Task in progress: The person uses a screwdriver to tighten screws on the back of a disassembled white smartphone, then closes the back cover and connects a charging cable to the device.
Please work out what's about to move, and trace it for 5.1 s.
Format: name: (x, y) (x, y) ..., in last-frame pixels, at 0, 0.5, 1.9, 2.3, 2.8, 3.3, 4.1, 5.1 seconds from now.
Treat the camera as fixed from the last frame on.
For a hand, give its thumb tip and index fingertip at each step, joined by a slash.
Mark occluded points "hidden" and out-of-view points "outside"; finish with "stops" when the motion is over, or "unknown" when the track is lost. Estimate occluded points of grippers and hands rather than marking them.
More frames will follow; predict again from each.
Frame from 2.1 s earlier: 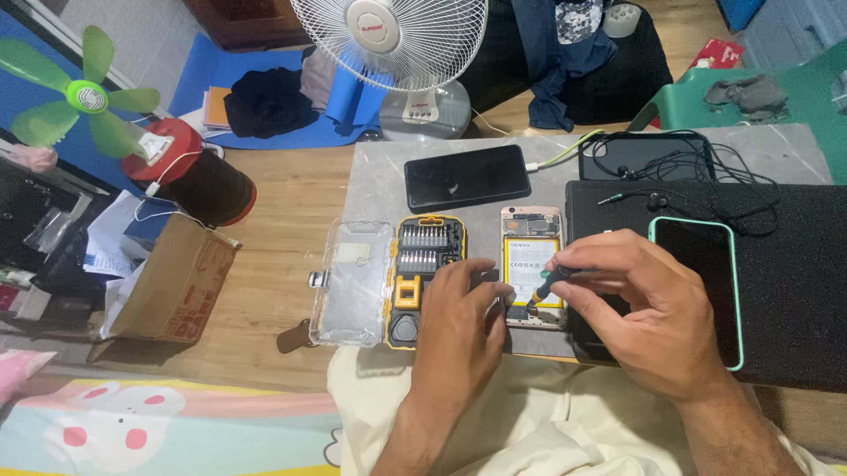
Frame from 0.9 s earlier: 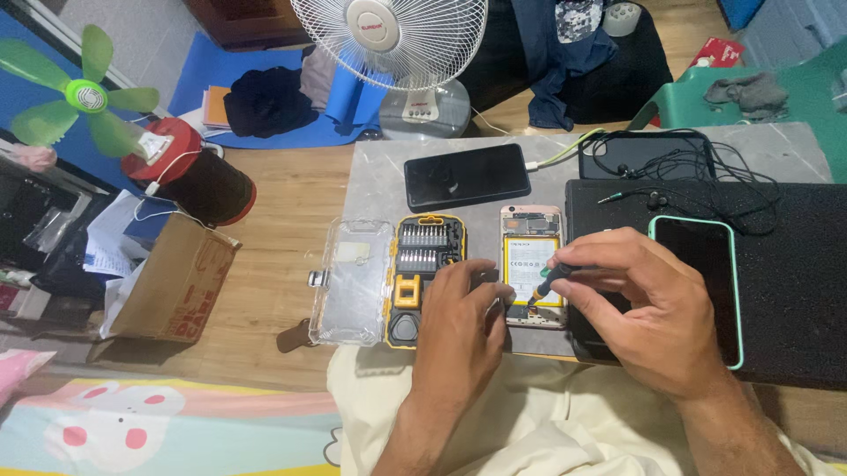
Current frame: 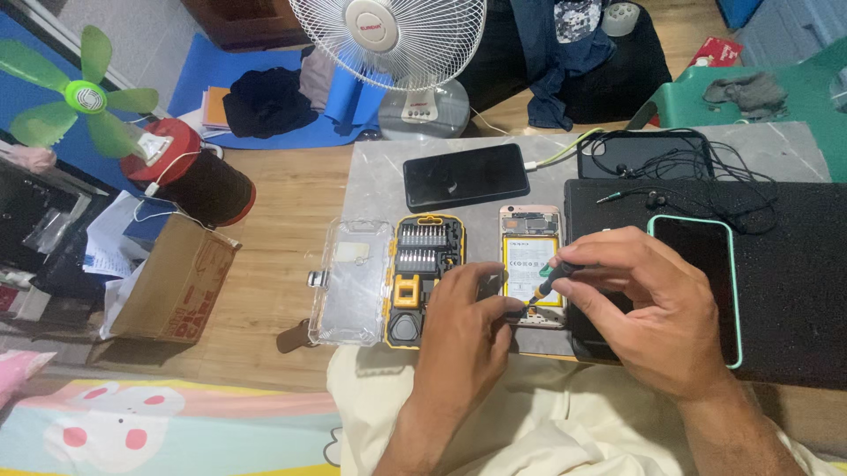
black and yellow precision screwdriver: (553, 280) (556, 278) (571, 259) (588, 257) (599, 259) (598, 259) (592, 252) (560, 271)
left hand: (502, 330)/(517, 306) (498, 326)/(510, 304) (524, 312)/(519, 302) (524, 308)/(521, 297) (519, 302)/(521, 292) (521, 300)/(524, 291) (526, 302)/(529, 293) (494, 319)/(499, 292)
right hand: (563, 290)/(566, 255) (563, 290)/(569, 255) (585, 256)/(603, 215) (616, 249)/(634, 208) (636, 247)/(659, 218) (633, 247)/(656, 217) (607, 259)/(628, 200) (567, 285)/(565, 257)

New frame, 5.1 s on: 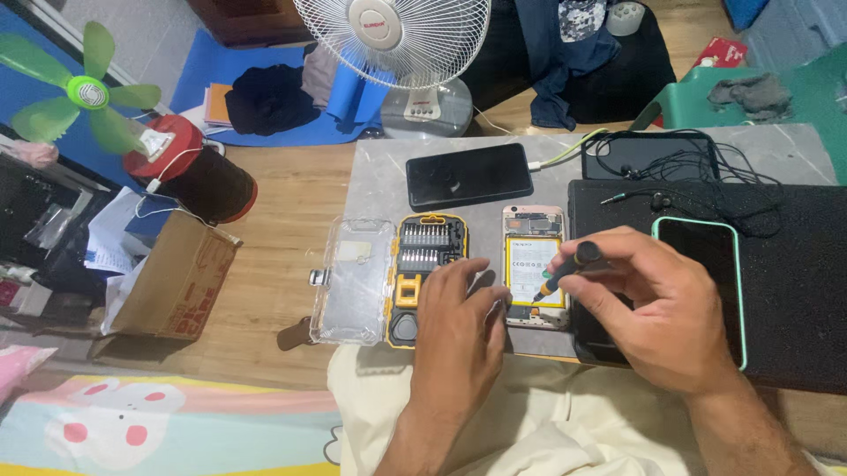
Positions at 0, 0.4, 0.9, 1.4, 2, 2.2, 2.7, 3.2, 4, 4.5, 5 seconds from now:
black and yellow precision screwdriver: (564, 271) (552, 277) (550, 280) (547, 280) (548, 280) (549, 280) (549, 280) (545, 285) stops
right hand: (571, 285)/(569, 257) (556, 291)/(555, 268) (554, 295)/(552, 274) (550, 293)/(551, 272) (551, 294)/(550, 272) (551, 294)/(550, 272) (551, 295)/(550, 274) (548, 304)/(546, 274) stops

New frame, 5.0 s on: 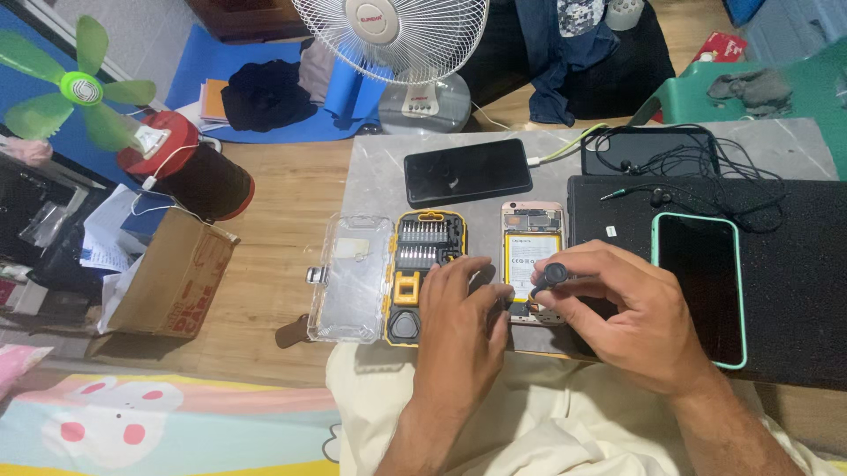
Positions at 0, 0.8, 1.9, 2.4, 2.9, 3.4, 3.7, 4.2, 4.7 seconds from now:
black and yellow precision screwdriver: (545, 283) (549, 279) (548, 285) (556, 267) (576, 258) (587, 252) (589, 249) (586, 256) (574, 260)
left hand: (502, 316)/(506, 290) (503, 318)/(507, 290) (502, 317)/(506, 291) (509, 321)/(512, 293) (519, 311)/(517, 285) (522, 303)/(520, 292) (530, 314)/(519, 286) (530, 326)/(516, 282) (517, 342)/(503, 296)
right hand: (549, 301)/(547, 273) (547, 295)/(552, 272) (545, 306)/(549, 277) (556, 277)/(572, 248) (587, 246)/(598, 232) (607, 236)/(617, 225) (611, 235)/(621, 224) (605, 241)/(624, 202) (592, 240)/(602, 209)

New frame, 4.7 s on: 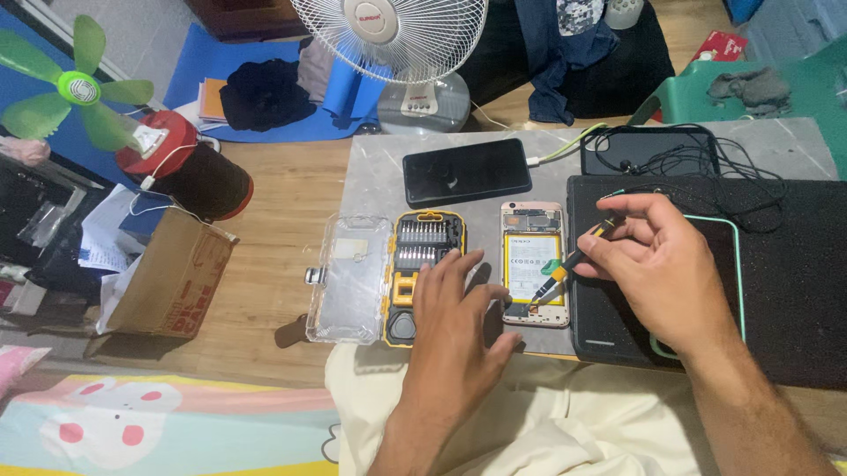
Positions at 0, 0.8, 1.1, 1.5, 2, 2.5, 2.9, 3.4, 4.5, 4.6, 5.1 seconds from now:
black and yellow precision screwdriver: (573, 259) (567, 258) (566, 258) (565, 258) (565, 258) (566, 256) (563, 257) (567, 255) (558, 252) stops
right hand: (591, 239)/(601, 208) (580, 236)/(588, 209) (578, 236)/(589, 208) (578, 237)/(589, 208) (577, 235)/(586, 208) (578, 233)/(589, 206) (575, 233)/(586, 207) (572, 242)/(588, 198) (565, 224)/(578, 196) stops

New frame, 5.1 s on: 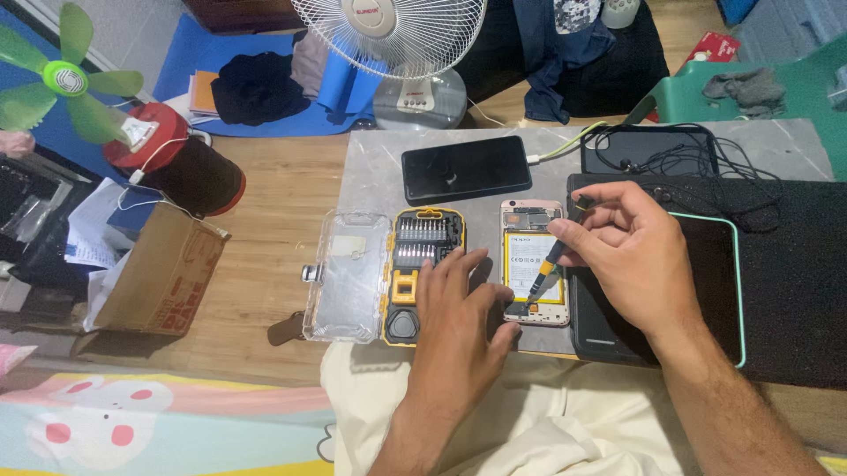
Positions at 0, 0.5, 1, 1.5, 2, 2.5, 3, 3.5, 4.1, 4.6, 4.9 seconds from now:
black and yellow precision screwdriver: (555, 253) (554, 253) (554, 254) (556, 253) (556, 259) (555, 273) (553, 278) stops
left hand: (514, 331)/(504, 296) (516, 330)/(505, 298) (515, 336)/(510, 308) (517, 339)/(513, 311) (517, 333)/(513, 309) (516, 332)/(512, 306) (517, 333)/(511, 304) (516, 332)/(510, 303) stops
right hand: (560, 225)/(574, 201) (561, 224)/(573, 200) (561, 225)/(575, 201) (561, 228)/(577, 200) (556, 242)/(574, 201) (553, 282)/(566, 232) (554, 292)/(559, 248) stops

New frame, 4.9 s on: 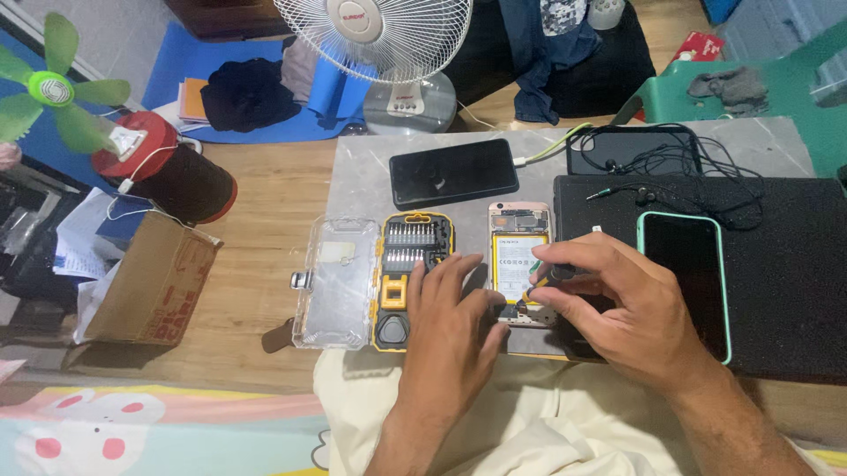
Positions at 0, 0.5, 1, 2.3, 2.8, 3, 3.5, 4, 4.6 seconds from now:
black and yellow precision screwdriver: (545, 282) (541, 284) (539, 284) (531, 285) (533, 283) (528, 280) (532, 280) (525, 281) (521, 279)
right hand: (542, 297)/(543, 255) (538, 301)/(549, 251) (547, 298)/(548, 252) (544, 292)/(544, 258) (533, 289)/(539, 247) (531, 289)/(530, 254) (534, 286)/(534, 249) (519, 292)/(523, 257) (522, 286)/(517, 255)

